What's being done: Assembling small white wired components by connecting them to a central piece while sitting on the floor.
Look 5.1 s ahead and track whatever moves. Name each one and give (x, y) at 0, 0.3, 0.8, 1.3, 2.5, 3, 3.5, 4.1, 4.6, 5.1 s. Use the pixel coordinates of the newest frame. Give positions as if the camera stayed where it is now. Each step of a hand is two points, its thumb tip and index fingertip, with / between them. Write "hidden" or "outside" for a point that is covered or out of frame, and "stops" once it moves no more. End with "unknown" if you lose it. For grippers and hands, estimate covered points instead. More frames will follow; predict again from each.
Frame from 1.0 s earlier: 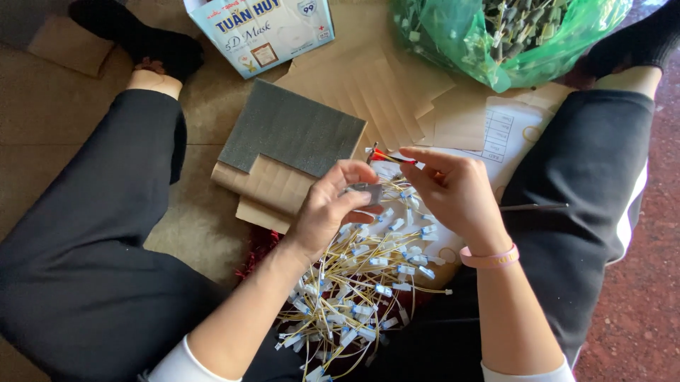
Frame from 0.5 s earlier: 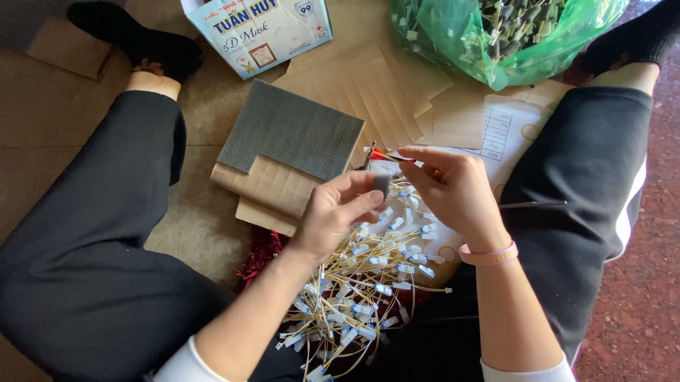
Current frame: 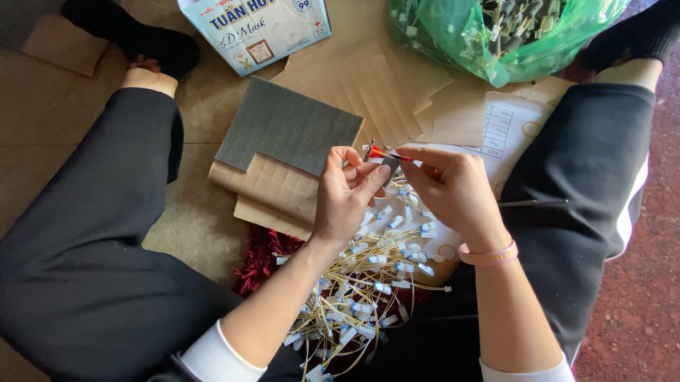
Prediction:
small gray foam strip: (390, 164) (390, 164) (390, 159) (389, 161) (392, 176) (394, 182) (397, 187) hidden hidden hidden
short wire with white connectors: (399, 158) (400, 159) (398, 158) (394, 161) (388, 179) (392, 183) (392, 188) (390, 179) hidden hidden
left hand: (388, 168)/(363, 163) (386, 168)/(364, 166) (393, 154)/(364, 163) (369, 148)/(405, 181) (365, 132)/(394, 135) (393, 170)/(397, 132) (404, 206)/(408, 181) (378, 182)/(384, 170) (359, 194)/(365, 195) (349, 186)/(344, 160)
right hand: (412, 170)/(402, 151) (412, 170)/(402, 151) (411, 169)/(401, 150) (417, 170)/(408, 167) (417, 180)/(403, 183) (417, 179)/(408, 189) (421, 188)/(415, 200) (421, 183)/(411, 179) (410, 208)/(396, 188) (420, 212)/(416, 203)

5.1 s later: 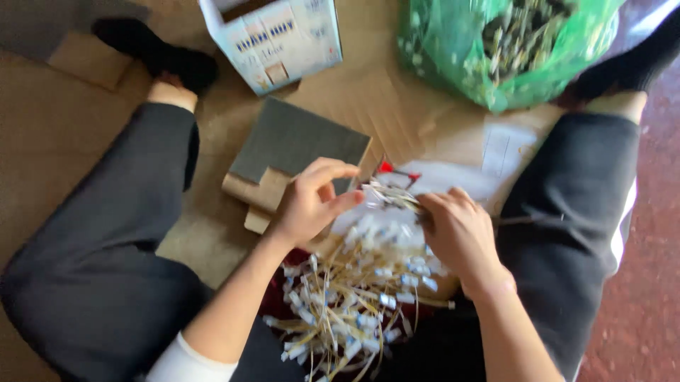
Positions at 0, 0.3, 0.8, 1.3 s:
bundle of foam-wrapped wires: (397, 199) (371, 192) (267, 51) hidden
left hand: (362, 196)/(357, 172) (397, 220)/(403, 197) (285, 33)/(305, 63) (299, 50)/(287, 8)
right hand: (425, 223)/(422, 215) (397, 233)/(379, 207) (396, 201)/(389, 177) (382, 236)/(380, 231)

